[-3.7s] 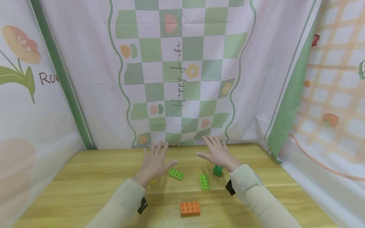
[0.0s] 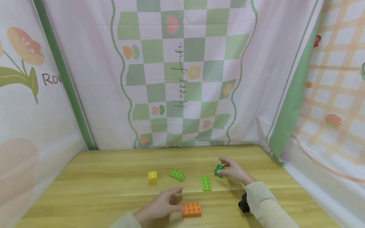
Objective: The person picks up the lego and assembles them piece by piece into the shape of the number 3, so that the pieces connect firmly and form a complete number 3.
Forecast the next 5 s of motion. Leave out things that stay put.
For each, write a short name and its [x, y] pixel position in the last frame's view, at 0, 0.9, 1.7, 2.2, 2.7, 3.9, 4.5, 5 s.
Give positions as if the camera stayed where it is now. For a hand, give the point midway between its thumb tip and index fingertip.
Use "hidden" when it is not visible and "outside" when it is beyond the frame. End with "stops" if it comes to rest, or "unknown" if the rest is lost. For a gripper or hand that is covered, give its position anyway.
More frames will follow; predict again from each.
dark green square lego brick: [219, 170] [219, 170] [219, 170] [219, 169] [215, 168] [205, 174] [200, 185] [199, 193]
left hand: [191, 197] [193, 205] [193, 210] stops
right hand: [226, 164] [225, 167] [226, 169] [226, 167] [222, 165] [212, 172] [208, 182] [206, 190]

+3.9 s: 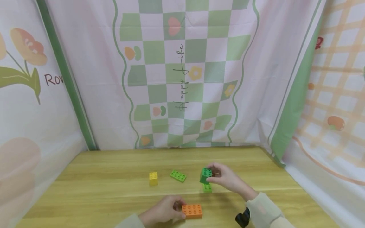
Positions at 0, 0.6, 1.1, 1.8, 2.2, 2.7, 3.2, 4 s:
dark green square lego brick: [206, 175] [202, 186] [200, 194] [198, 202] [198, 203] stops
right hand: [213, 174] [209, 184] [207, 192] [205, 201] [204, 202] [204, 204] stops

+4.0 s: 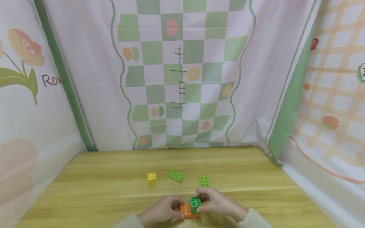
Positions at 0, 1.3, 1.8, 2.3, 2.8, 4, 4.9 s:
right hand: [203, 205] [202, 205] [204, 195] [207, 187] [210, 183] [212, 180] [210, 183]

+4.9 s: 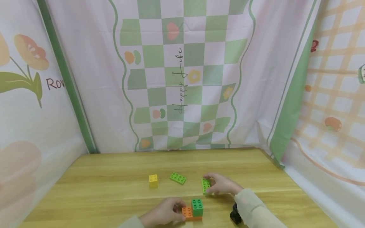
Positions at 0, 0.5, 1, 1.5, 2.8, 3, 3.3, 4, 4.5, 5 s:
lime green flat lego plate: [206, 186] [206, 186] [206, 186] [205, 185] [203, 184] [202, 185] [202, 186] [203, 184] [201, 186] [198, 186]

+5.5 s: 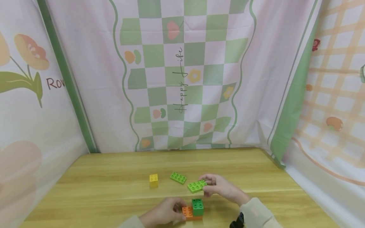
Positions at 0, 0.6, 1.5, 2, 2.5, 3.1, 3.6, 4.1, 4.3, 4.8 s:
lime green flat lego plate: [197, 186] [196, 187] [194, 198] [193, 202] stops
right hand: [208, 185] [207, 189] [205, 198] [204, 201] [204, 202] [204, 203] stops

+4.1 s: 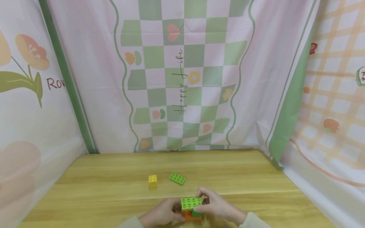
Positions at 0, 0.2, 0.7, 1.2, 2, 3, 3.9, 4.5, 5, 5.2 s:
left hand: [194, 214] [194, 214] [194, 214] [194, 214] [194, 213] [188, 205] [175, 181] [164, 174] stops

